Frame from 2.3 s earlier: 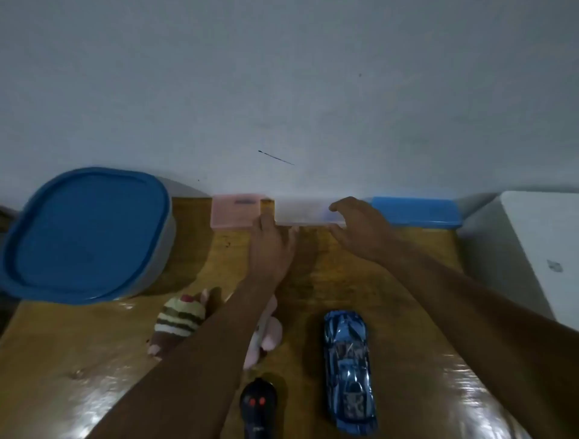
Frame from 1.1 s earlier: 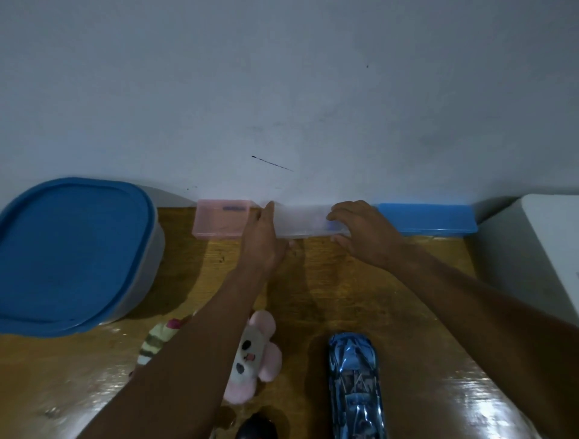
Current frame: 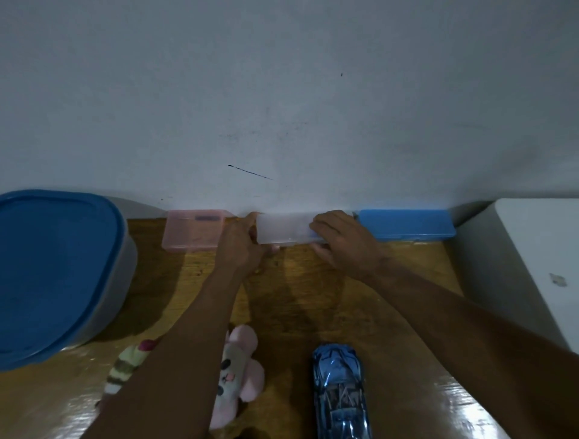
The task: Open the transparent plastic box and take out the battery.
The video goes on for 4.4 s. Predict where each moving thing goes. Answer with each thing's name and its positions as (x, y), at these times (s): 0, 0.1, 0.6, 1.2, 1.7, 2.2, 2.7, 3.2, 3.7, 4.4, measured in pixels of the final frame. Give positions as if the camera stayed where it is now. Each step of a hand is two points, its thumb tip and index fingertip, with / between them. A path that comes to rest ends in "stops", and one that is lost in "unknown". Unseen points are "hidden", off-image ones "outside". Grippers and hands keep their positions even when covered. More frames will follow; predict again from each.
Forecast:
bunch of blue and white batteries: hidden hidden hidden hidden (312, 232) (312, 232) (312, 232) (311, 232) (302, 236) (281, 238)
left hand: (278, 247)/(268, 217) (278, 247)/(268, 217) (279, 244)/(270, 217) (277, 247)/(270, 219) (275, 249)/(269, 219) (279, 253)/(272, 225) (279, 254)/(270, 228) (280, 252)/(271, 228) (281, 251)/(270, 228) (283, 248)/(272, 235)
right hand: (317, 245)/(315, 224) (316, 244)/(316, 222) (316, 242)/(316, 224) (316, 235)/(317, 225) (317, 216)/(321, 206) (321, 206)/(325, 200) (317, 224)/(318, 216) (310, 232)/(310, 221) (302, 241)/(295, 225) (288, 248)/(280, 237)

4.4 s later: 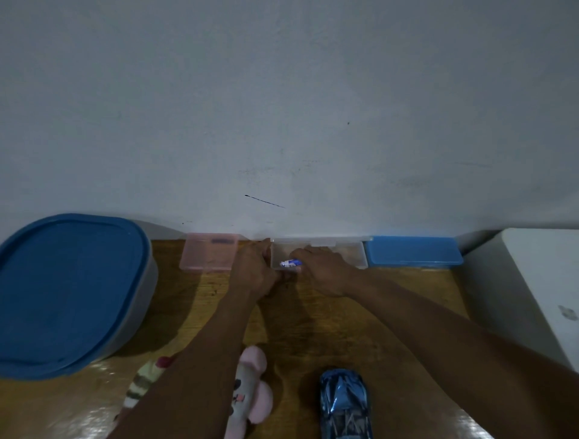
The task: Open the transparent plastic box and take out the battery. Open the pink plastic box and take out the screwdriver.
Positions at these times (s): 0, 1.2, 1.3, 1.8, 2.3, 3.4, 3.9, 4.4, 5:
bunch of blue and white batteries: (292, 263) (320, 293) (321, 292) (328, 293) stops
pink plastic box: (210, 252) (210, 252) (210, 252) (210, 252) (210, 252) (210, 252) (210, 252) (219, 257) (222, 257)
left hand: (293, 272)/(283, 259) (296, 275)/(285, 251) (295, 274)/(287, 247) (291, 276)/(281, 240) (291, 277)/(277, 242) (271, 269)/(263, 242) (199, 283)/(199, 277) (207, 277)/(203, 253) (214, 278)/(209, 260)
right hand: (298, 272)/(291, 261) (323, 299)/(320, 279) (323, 300)/(323, 279) (339, 294)/(333, 259) (342, 293)/(333, 264) (333, 270)/(328, 241) (248, 276)/(242, 255) (233, 276)/(230, 252) (226, 284)/(234, 262)

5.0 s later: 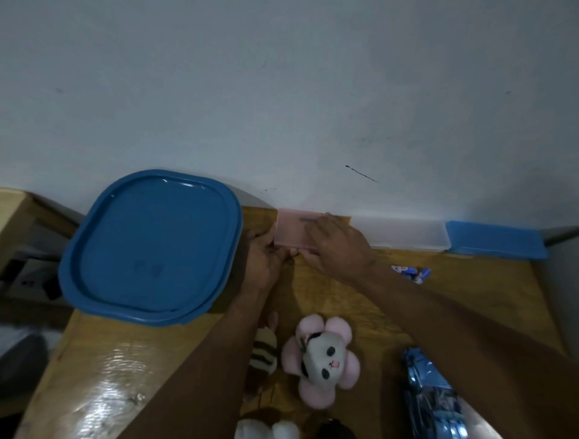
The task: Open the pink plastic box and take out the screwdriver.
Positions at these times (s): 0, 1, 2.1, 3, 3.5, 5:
pink plastic box: (298, 229) (295, 227) (306, 227) (304, 228) (304, 228) (309, 234)
small black-handled screwdriver: (306, 220) (306, 220) (306, 220) (304, 232) (306, 227) outside
left hand: (295, 248)/(289, 230) (289, 242)/(285, 227) (278, 243)/(288, 245) (273, 246)/(285, 235) (273, 246)/(286, 246) outside/(474, 385)
right hand: (306, 255)/(315, 235) (306, 229)/(315, 218) (321, 215)/(320, 212) (318, 236)/(314, 226) (324, 231)/(321, 225) outside/(551, 434)

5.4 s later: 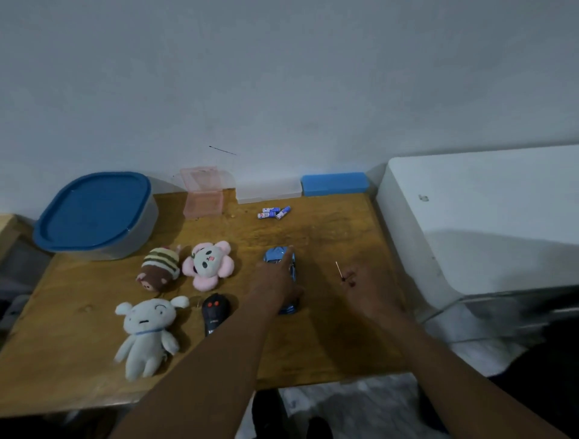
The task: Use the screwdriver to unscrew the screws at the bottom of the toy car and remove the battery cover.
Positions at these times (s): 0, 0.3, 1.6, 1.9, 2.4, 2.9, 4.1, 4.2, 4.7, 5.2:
small black-handled screwdriver: (342, 275) (346, 275) (316, 230) (295, 236) (300, 228) (324, 196) (281, 195) (281, 194) (280, 196) (277, 200)
blue toy car: (282, 279) (280, 278) (266, 275) (254, 278) (276, 263) (295, 252) (267, 235) (267, 235) stops
left hand: (304, 287)/(290, 244) (299, 283)/(289, 241) (258, 276)/(254, 236) (246, 297)/(247, 242) (271, 282)/(268, 223) (298, 274)/(284, 210) (269, 256)/(249, 188) (269, 256)/(249, 188) (268, 258)/(249, 189) (268, 263)/(249, 193)
right hand: (342, 283)/(342, 277) (346, 284)/(344, 279) (318, 236)/(319, 233) (300, 244)/(298, 240) (310, 228)/(295, 231) (325, 196)/(316, 194) (292, 182)/(292, 177) (292, 182)/(291, 177) (284, 182)/(287, 174) (284, 185)/(282, 177)

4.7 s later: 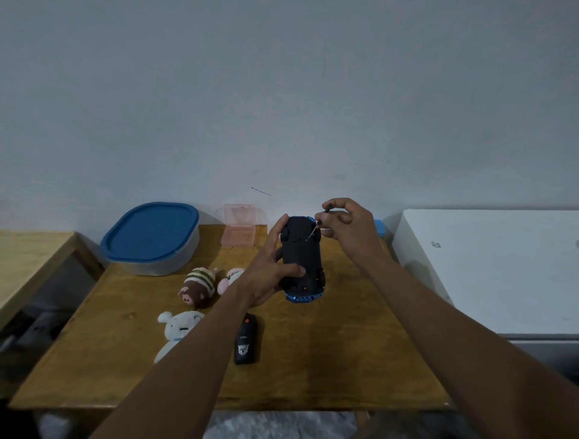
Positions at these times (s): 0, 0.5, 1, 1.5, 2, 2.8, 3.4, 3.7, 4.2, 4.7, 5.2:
small black-handled screwdriver: (318, 224) (316, 226) (314, 228) (313, 227) (314, 228) (312, 231) (314, 227) (311, 231) (310, 230) (307, 228) (305, 227)
blue toy car: (302, 259) (302, 261) (301, 264) (302, 269) stops
left hand: (304, 274)/(293, 217) (303, 279)/(292, 221) (302, 281)/(291, 223) (302, 285)/(292, 229) stops
right hand: (322, 213)/(324, 208) (322, 216)/(320, 210) (320, 219)/(316, 213) (310, 227)/(313, 221) (312, 226)/(307, 218) (308, 225)/(306, 219) (309, 223)/(307, 212) (307, 223)/(303, 214) stops

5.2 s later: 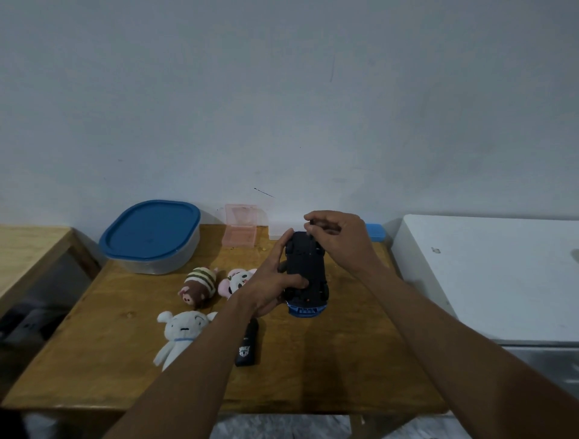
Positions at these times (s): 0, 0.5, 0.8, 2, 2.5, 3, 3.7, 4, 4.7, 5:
small black-handled screwdriver: (313, 230) (311, 230) (323, 236) (369, 329) (371, 342) stops
blue toy car: (306, 273) (302, 276) (307, 280) (335, 323) (328, 323) (323, 313) (307, 282) (308, 281) (302, 282) (307, 283)
left hand: (307, 289)/(298, 234) (303, 291)/(297, 236) (306, 293)/(302, 239) (336, 339)/(322, 281) (329, 338)/(315, 281) (324, 327)/(309, 273) (306, 298)/(297, 242) (306, 298)/(298, 241) (299, 300)/(293, 245) (303, 302)/(297, 246)
right hand: (310, 225)/(307, 215) (307, 230)/(307, 221) (316, 232)/(325, 221) (361, 330)/(362, 328) (364, 330)/(366, 325) (361, 288)/(359, 286) (304, 268)/(301, 256) (302, 270)/(303, 260) (316, 266)/(310, 255) (322, 264)/(318, 260)

